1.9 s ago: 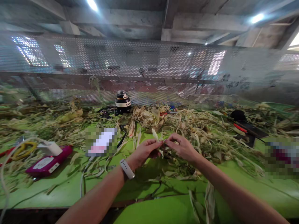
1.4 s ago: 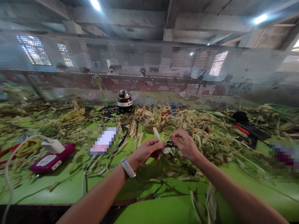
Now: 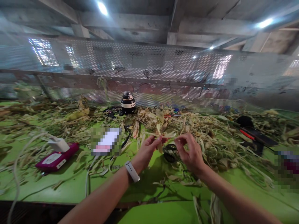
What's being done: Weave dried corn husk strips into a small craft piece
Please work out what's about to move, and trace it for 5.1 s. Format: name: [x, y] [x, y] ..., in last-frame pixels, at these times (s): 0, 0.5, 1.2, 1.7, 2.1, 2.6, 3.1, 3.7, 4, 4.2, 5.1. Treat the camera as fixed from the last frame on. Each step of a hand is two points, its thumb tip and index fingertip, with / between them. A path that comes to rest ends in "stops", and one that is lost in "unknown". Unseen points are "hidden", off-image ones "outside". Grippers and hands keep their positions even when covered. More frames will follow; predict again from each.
small woven corn husk piece: [161, 138] [166, 141] [164, 141] [163, 143] [163, 141] [164, 141] [164, 140] [163, 143] [162, 141] [170, 151] [165, 144]
left hand: [163, 138]/[164, 139] [169, 143]/[170, 146] [167, 140]/[169, 143] [167, 142]/[168, 147] [166, 139]/[168, 144] [169, 142]/[170, 144] [165, 140]/[164, 141] [168, 143]/[166, 143] [167, 142]/[165, 141] unknown
right hand: [175, 142]/[174, 141] [163, 152]/[165, 159] [164, 151]/[168, 159] [162, 153]/[165, 159] [164, 150]/[165, 156] [163, 152]/[163, 155] [173, 137]/[174, 150] [165, 149]/[168, 153] [167, 150]/[169, 154] [171, 143]/[169, 141] [171, 142]/[175, 149]

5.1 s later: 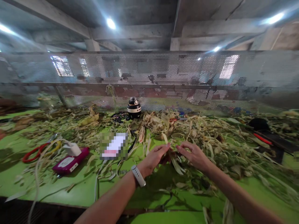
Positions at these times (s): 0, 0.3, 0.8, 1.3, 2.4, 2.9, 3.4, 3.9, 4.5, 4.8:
small woven corn husk piece: [170, 149] [174, 152] [169, 144] [164, 142] [168, 146] [174, 151] [177, 152] [172, 149] [177, 153] [177, 154]
left hand: [172, 146]/[174, 155] [177, 153]/[174, 162] [172, 145]/[172, 143] [169, 142]/[168, 143] [171, 147]/[168, 146] unknown
right hand: [177, 147]/[181, 154] [177, 144]/[181, 151] [169, 159]/[172, 164] [171, 157]/[172, 160] [170, 158]/[173, 165] [176, 151]/[176, 152] [180, 144]/[180, 151] [177, 148]/[177, 153] [180, 145]/[181, 153] [180, 143]/[182, 152]

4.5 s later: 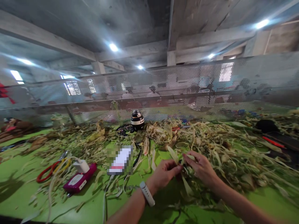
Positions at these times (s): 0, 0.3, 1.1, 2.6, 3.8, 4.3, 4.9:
small woven corn husk piece: [181, 164] [182, 165] [179, 162] [172, 154] stops
left hand: [184, 167]/[181, 173] [185, 169]/[183, 176] [182, 164]/[183, 168] [172, 155]/[175, 157] [174, 156]/[173, 156] [174, 156]/[174, 155] [174, 155]/[172, 153]
right hand: [184, 155]/[187, 164] [184, 153]/[187, 162] [182, 157]/[183, 163] [178, 159]/[182, 169] unknown

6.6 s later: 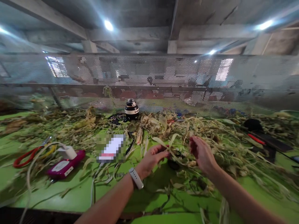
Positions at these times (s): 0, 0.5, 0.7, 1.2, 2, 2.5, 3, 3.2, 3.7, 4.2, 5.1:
small woven corn husk piece: [168, 149] [167, 146] [169, 150] [173, 154] [164, 143] [159, 142] [167, 145] [169, 145] [170, 146] [166, 146] [171, 148]
left hand: [171, 153]/[172, 150] [170, 149]/[169, 149] [172, 153]/[171, 153] [179, 164]/[174, 170] [165, 144]/[165, 145] [164, 144]/[163, 143] [165, 149]/[168, 143] [164, 151]/[171, 145] [171, 151]/[171, 146] [167, 149]/[166, 147] [170, 152]/[168, 147]
right hand: [191, 135]/[188, 140] [168, 158]/[171, 165] [174, 153]/[174, 154] [172, 148]/[171, 152] [187, 142]/[186, 145] [167, 157]/[169, 162] [173, 152]/[173, 152] [174, 151]/[174, 152] [173, 149]/[174, 149] [172, 155]/[169, 156] [173, 150]/[174, 153]

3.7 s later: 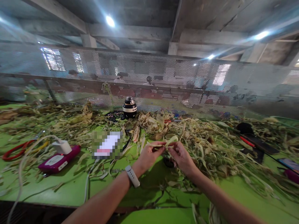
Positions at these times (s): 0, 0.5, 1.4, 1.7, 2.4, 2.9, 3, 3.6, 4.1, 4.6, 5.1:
small woven corn husk piece: [166, 144] [162, 144] [167, 147] [166, 146] [163, 146] [161, 146] [161, 146] [167, 148] [162, 147] [165, 149] [164, 150]
left hand: [167, 149]/[168, 145] [163, 147]/[163, 145] [167, 150]/[164, 145] [166, 152]/[164, 145] [165, 148]/[161, 145] [164, 147]/[162, 144] [165, 149]/[163, 145] [169, 153]/[167, 150] [164, 147]/[158, 144] [167, 152]/[161, 148] [169, 155]/[163, 150]
right hand: [169, 147]/[170, 148] [167, 154]/[165, 154] [169, 148]/[170, 151] [169, 148]/[169, 150] [166, 150]/[169, 145] [166, 155]/[164, 157] [166, 155]/[164, 155] [170, 148]/[169, 150] [168, 153]/[167, 149] [169, 151]/[164, 150] [166, 153]/[168, 148]

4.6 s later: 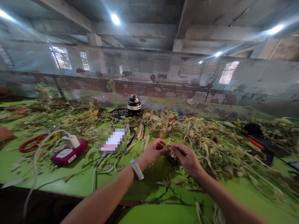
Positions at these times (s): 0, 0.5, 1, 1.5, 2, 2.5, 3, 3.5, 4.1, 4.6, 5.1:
small woven corn husk piece: [169, 147] [168, 148] [170, 150] [168, 149] [171, 150] [170, 151] [175, 157] [176, 159] [174, 153] [170, 148] [168, 143]
left hand: [172, 150]/[165, 146] [173, 153]/[167, 148] [173, 156]/[170, 150] [173, 154]/[169, 147] [172, 157]/[171, 146] [166, 158]/[173, 150] [179, 165]/[176, 167] [180, 162]/[176, 169] [175, 153]/[171, 160] [174, 147]/[169, 151] [171, 144]/[169, 147]
right hand: [173, 149]/[168, 148] [171, 151]/[172, 146] [172, 152]/[174, 149] [172, 152]/[171, 152] [173, 153]/[174, 147] [172, 155]/[174, 156] [174, 148]/[175, 150] [173, 145]/[175, 148] [179, 141]/[180, 148] [173, 149]/[174, 158] [178, 143]/[180, 154]

